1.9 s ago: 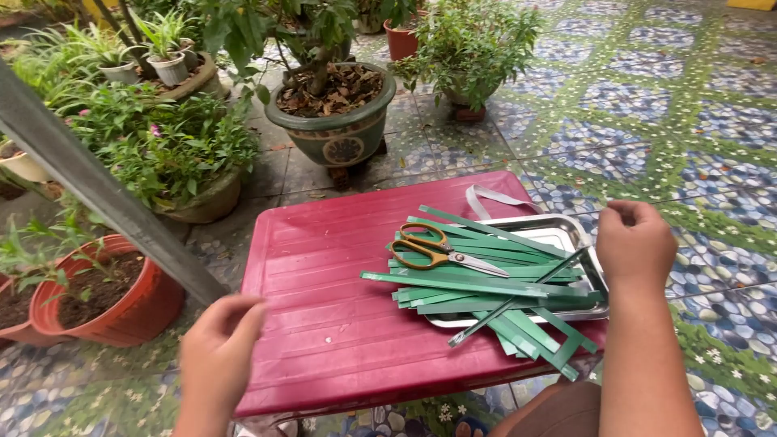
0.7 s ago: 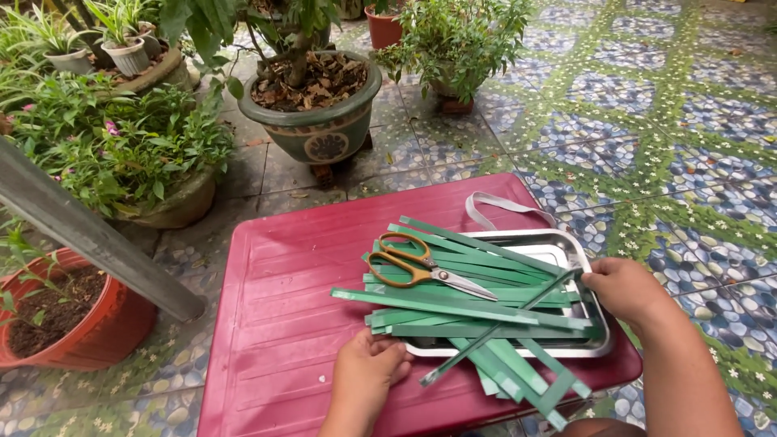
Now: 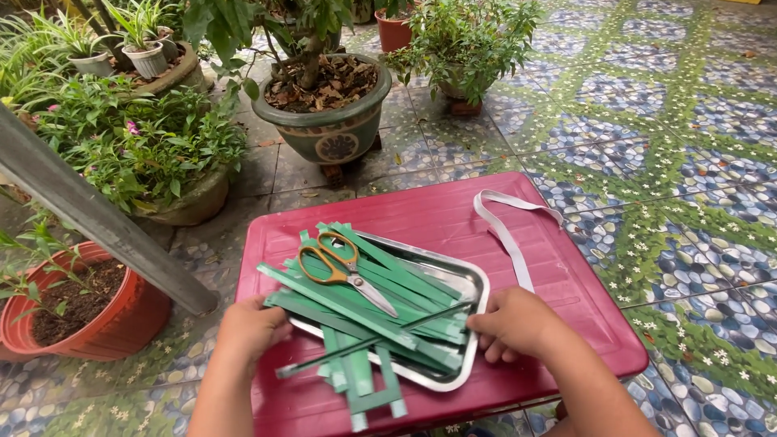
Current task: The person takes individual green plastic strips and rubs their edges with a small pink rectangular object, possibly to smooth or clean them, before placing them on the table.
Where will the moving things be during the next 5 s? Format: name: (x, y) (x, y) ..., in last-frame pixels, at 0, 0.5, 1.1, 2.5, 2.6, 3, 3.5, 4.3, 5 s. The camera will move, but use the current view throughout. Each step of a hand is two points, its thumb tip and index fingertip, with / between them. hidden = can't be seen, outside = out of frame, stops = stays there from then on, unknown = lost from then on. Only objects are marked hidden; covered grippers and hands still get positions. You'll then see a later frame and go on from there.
steel tray: (386, 311) (378, 314) (354, 324) (305, 291) stops
white ribbon: (495, 221) (495, 221) (495, 221) (495, 221) (495, 221) (495, 221) (484, 234) (475, 295) (430, 295)
left hand: (286, 319)/(290, 299) (262, 312)/(257, 298) (234, 294)/(229, 272) (326, 279)/(307, 264) (324, 272)/(307, 273) (305, 273)/(296, 269) (330, 280)/(328, 266) (424, 315)/(424, 319) (422, 313)/(441, 319)
right hand: (469, 322)/(483, 330) (478, 286)/(473, 287) (439, 328)/(451, 350) (459, 276)/(463, 298) (463, 271)/(464, 291) (526, 258)/(539, 252) (513, 275)/(526, 269) (421, 326)/(416, 332) (454, 290)/(433, 283)

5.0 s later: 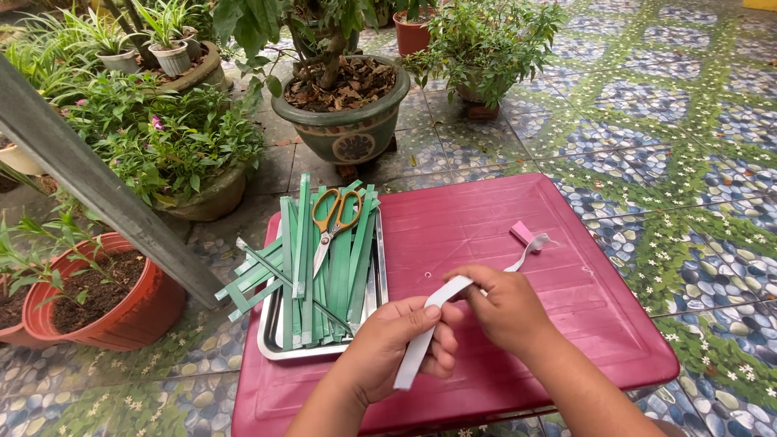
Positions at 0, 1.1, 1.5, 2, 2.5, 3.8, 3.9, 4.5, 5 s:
white ribbon: (456, 286) (450, 317) (449, 323) (420, 312) (426, 290) (417, 291) (420, 294) (432, 293) (413, 313)
left hand: (439, 310)/(458, 317) (445, 332)/(464, 339) (424, 294)/(448, 299) (394, 274)/(411, 273) (432, 303)/(449, 294) (413, 288)/(437, 279) (414, 288)/(442, 279) (435, 312)/(444, 301) (396, 278)/(415, 263)
right hand: (471, 290)/(449, 283) (492, 261)/(448, 245) (432, 346)/(427, 340) (422, 336)/(418, 363) (432, 315)/(424, 314) (419, 327)/(414, 298) (423, 320)/(413, 295) (436, 289)/(427, 306) (421, 331)/(429, 339)

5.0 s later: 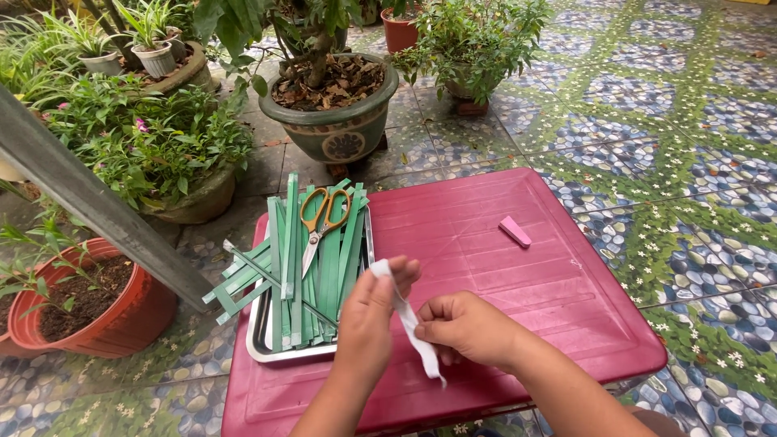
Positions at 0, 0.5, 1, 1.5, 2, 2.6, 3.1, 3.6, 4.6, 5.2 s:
white ribbon: (406, 313) hidden (362, 285) (358, 288) (348, 304) (361, 303) (371, 305) (371, 301) (404, 307) (406, 281)
left hand: (388, 278)/(407, 263) (409, 293)/(433, 279) (391, 283)/(414, 270) (396, 283)/(418, 268) (397, 281)/(418, 262) (386, 276)/(410, 257) (425, 310)/(440, 282) (411, 321)/(435, 290) (411, 296)/(420, 314) (404, 309)/(416, 310)
right hand: (416, 331)/(424, 339) (427, 301)/(438, 249) (408, 321)/(402, 319) (411, 313)/(409, 322) (410, 322)/(405, 270) (403, 317)/(412, 327) (423, 313)/(430, 337) (435, 300)/(432, 313) (421, 313)/(417, 322) (431, 249)/(433, 265)

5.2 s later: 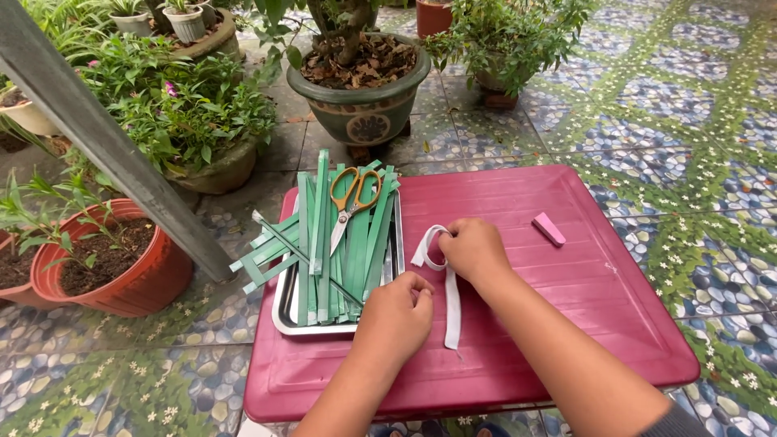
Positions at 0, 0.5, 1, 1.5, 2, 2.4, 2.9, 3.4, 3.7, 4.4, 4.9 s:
yellow-handled scissors: (347, 210) (347, 210) (347, 210) (347, 210) (348, 210) (363, 195) (497, 251) (513, 229) (513, 228) (483, 312) (460, 354)
white ribbon: (442, 265) (433, 251) stops
small pink block: (549, 229) (535, 223) (498, 233) (455, 276) stops
left hand: (421, 295)/(432, 297) (422, 291)/(434, 294) (405, 276)/(418, 272) (332, 247)/(317, 231) (340, 238)/(329, 238) (331, 222)/(331, 232) (441, 272)/(458, 255) (402, 273)/(398, 248) (405, 273)/(404, 253) (372, 254)/(369, 238) (388, 269)/(358, 247)
right hand: (450, 238)/(450, 254) (545, 216)/(561, 198) (491, 239)/(503, 226) (475, 251)/(485, 230) (482, 273)/(481, 258) (484, 267)/(484, 253) (514, 239)/(510, 250) (543, 249)/(550, 246) (538, 246)/(528, 217) (537, 351)/(518, 315) (506, 384)/(483, 337)

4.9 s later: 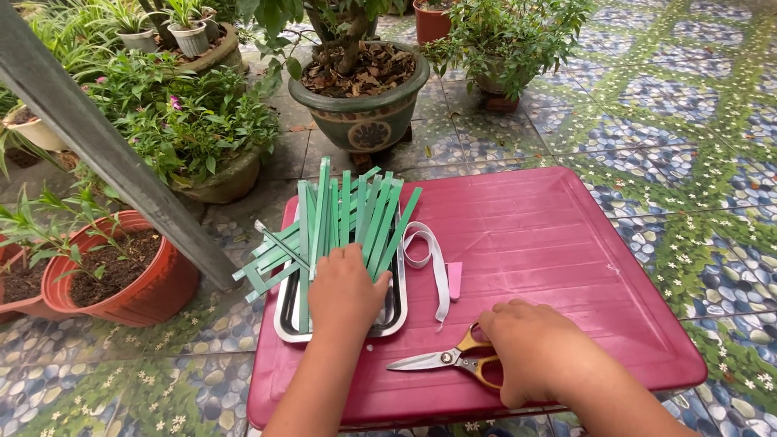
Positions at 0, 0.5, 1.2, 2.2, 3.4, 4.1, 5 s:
green plastic strip: (396, 239) (396, 239) (390, 232) (501, 225) (585, 240) stops
green plastic strip: hidden hidden hidden hidden (412, 212) (539, 231) (557, 242)
left hand: (387, 275)/(357, 254) (353, 249)/(306, 232) (369, 264)/(367, 276) (414, 269)/(411, 266) (394, 264)/(393, 250) (383, 278)/(357, 270) (378, 277)/(372, 279)
right hand: (504, 387)/(482, 341) (469, 331)/(474, 317) (463, 317)/(461, 315) (499, 277)/(503, 269) (472, 279)/(466, 269) (547, 271)/(552, 266) (525, 262)/(527, 260)

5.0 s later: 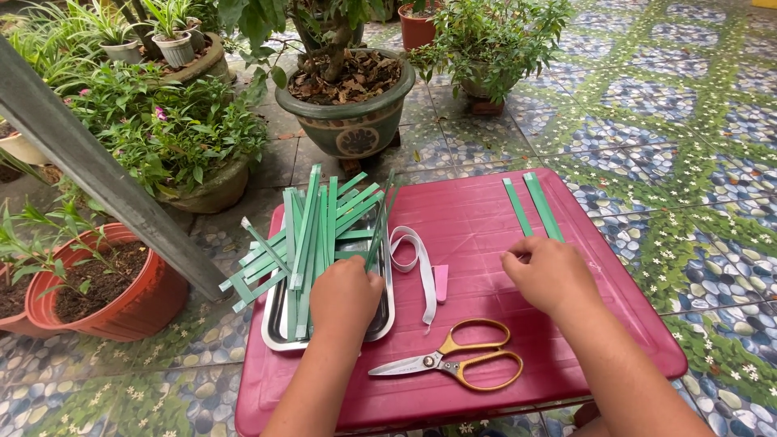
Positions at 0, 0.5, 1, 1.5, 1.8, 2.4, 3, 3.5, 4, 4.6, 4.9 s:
small bunch of green plastic strips: (379, 233) (441, 238) (486, 234) (541, 251) (529, 251) stops
green plastic strip: (306, 227) (306, 227) (306, 227) (308, 226) (307, 230) (491, 225) (553, 236) (547, 240) stops
narrow green plastic strip: (282, 266) (282, 266) (282, 266) (282, 266) (282, 266) (282, 266) (282, 266) (275, 260) (296, 244) stops
left hand: (365, 278)/(360, 280) (427, 279)/(436, 270) (429, 285)/(421, 255) (316, 277)/(301, 275) (306, 274)/(298, 274) (452, 289)/(447, 269) (311, 283)/(276, 285) (304, 288)/(280, 277) (293, 283)/(276, 268) (295, 281)/(286, 268) (319, 277)/(290, 268)
right hand: (508, 258)/(511, 257) (446, 271)/(433, 266) (483, 258)/(483, 268) (552, 258)/(555, 256) (547, 247)/(556, 249) (451, 261)/(436, 263) (549, 255)/(567, 249) (538, 248)/(550, 242) (535, 248)/(543, 243) (474, 270)/(475, 266) (485, 265)/(484, 261)

